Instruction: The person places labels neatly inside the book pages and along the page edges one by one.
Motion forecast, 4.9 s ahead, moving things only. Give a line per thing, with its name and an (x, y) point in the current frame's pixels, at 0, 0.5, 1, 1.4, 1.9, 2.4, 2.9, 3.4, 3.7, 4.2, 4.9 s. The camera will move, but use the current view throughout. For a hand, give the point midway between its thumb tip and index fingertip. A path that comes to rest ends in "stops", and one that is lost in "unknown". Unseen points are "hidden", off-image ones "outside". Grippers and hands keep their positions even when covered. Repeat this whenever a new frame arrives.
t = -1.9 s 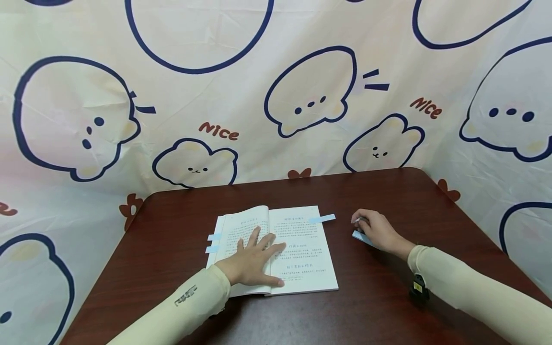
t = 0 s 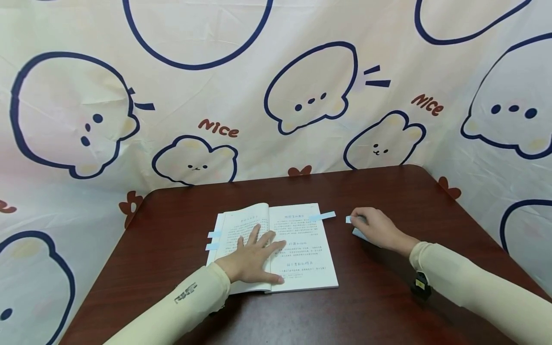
light blue sticky label: (350, 219) (348, 228) (332, 236) (326, 239) (323, 241) (320, 243) stops
right hand: (345, 222) (336, 232) (324, 238) (315, 242) (312, 244) (312, 247) (313, 249) (313, 249) (314, 248) (316, 248) (317, 251)

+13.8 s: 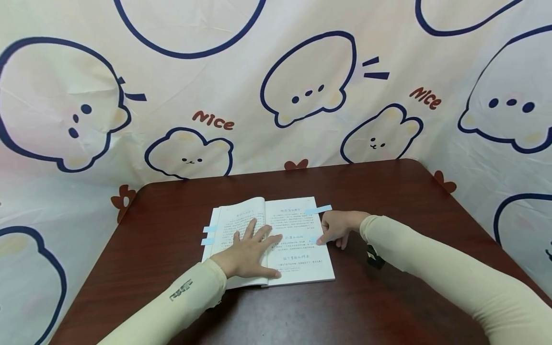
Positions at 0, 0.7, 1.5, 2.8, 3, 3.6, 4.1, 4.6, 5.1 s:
right hand: (319, 242) (317, 239) (313, 239) (322, 242) (322, 242) (324, 238) (325, 234) (327, 256) (327, 259)

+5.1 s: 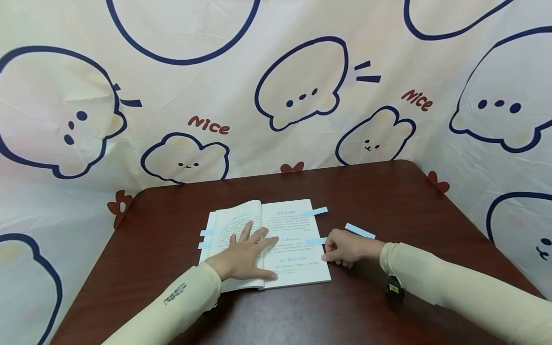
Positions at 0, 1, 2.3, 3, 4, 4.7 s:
paperback book: (263, 243) (263, 243) (262, 241) (264, 239) (280, 239) (287, 240)
left hand: (273, 257) (243, 234) (198, 228) (228, 237) (257, 227) (276, 232)

